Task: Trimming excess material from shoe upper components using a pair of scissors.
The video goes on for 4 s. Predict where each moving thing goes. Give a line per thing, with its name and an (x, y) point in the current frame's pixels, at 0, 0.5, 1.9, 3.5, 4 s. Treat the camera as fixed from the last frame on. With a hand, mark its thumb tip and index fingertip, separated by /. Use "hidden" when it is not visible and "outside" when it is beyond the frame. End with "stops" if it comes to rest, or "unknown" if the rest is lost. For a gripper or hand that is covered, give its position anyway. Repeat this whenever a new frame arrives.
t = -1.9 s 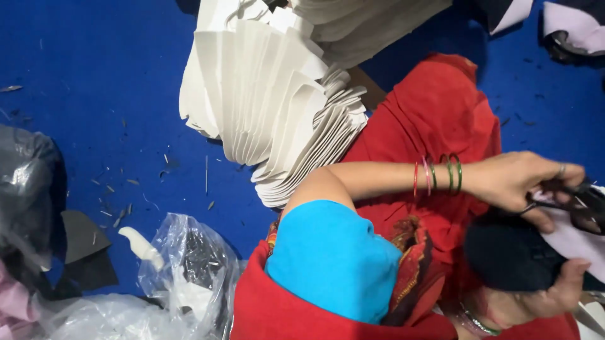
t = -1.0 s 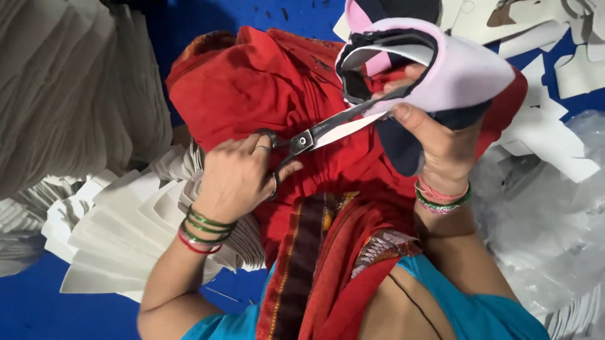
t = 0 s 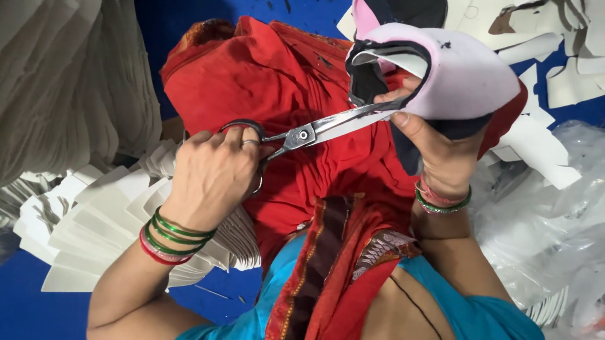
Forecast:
black-handled metal scissors: (304, 135) (310, 138) (323, 104) (275, 10) (275, 10)
pink and black shoe upper: (437, 85) (411, 83) (402, 84) (370, 26) (322, 117)
left hand: (263, 146)/(243, 146) (290, 169)/(271, 160) (293, 132)/(272, 132) unknown
right hand: (398, 117)/(414, 87) (397, 102)/(409, 63) (404, 87)/(411, 51) (353, 71)/(355, 49) (375, 137)/(362, 116)

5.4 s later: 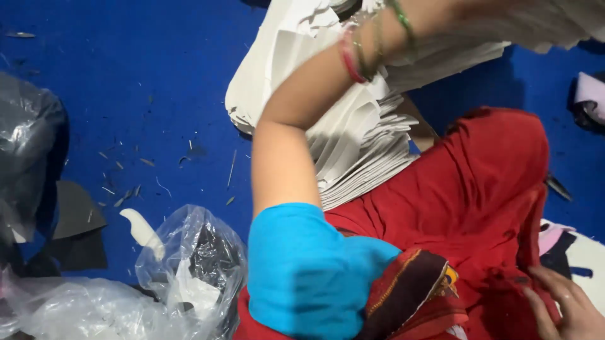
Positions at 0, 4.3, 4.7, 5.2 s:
left hand: (547, 100)/(574, 81) outside (547, 123)/(571, 116) (504, 156)/(514, 155)
right hand: (527, 290)/(537, 273) (557, 246)/(563, 224) (537, 252)/(544, 224) (540, 214)/(550, 201)

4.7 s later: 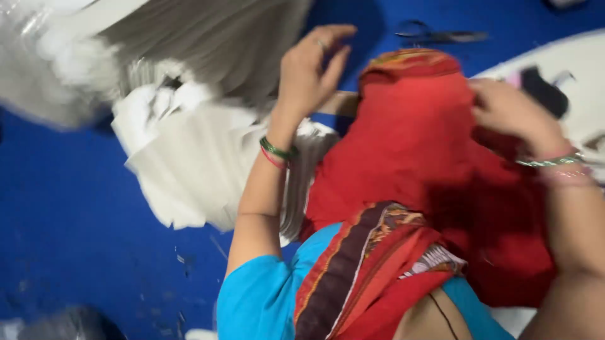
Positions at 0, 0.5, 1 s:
black-handled metal scissors: (437, 37) (437, 37) (428, 27)
left hand: (343, 51)/(348, 35) (390, 50)/(397, 41) (401, 35)/(407, 19)
right hand: (468, 112)/(455, 84) (449, 76)/(448, 57) (437, 97)/(431, 81)

